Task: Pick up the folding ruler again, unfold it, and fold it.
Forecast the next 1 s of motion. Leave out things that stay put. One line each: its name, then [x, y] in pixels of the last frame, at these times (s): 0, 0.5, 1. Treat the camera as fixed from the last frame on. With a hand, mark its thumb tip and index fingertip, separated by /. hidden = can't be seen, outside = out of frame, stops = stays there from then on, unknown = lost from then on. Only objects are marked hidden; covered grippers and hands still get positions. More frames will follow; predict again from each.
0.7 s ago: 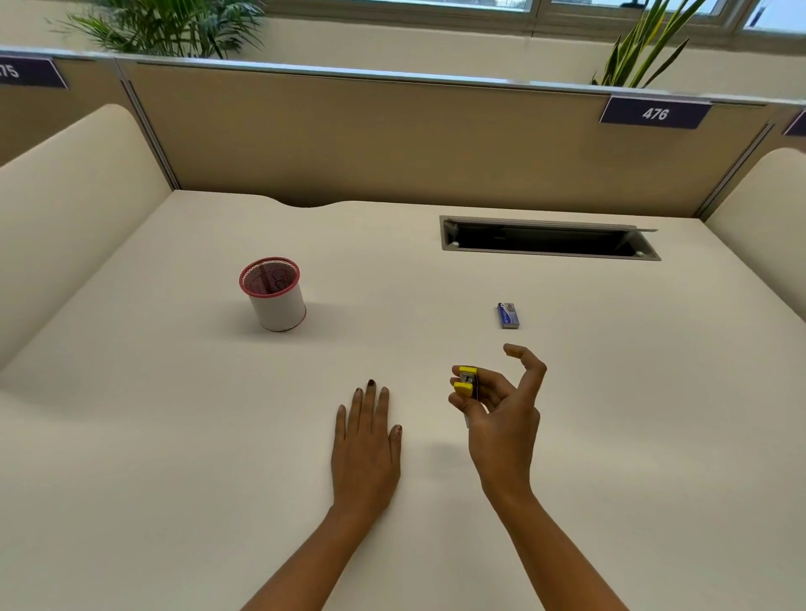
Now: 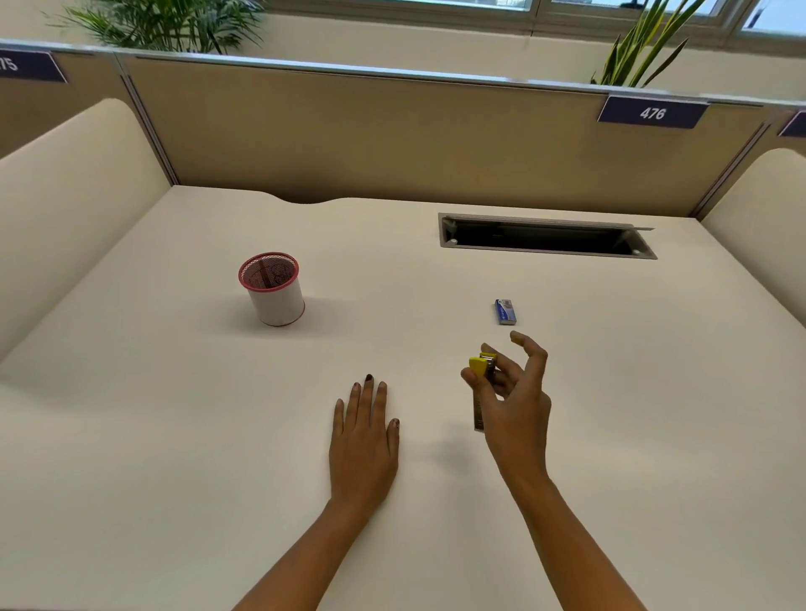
yellow folding ruler: [482, 374] [534, 385] [531, 368]
right hand: [463, 372]/[506, 336] [521, 383]/[556, 355] [517, 366]/[559, 341]

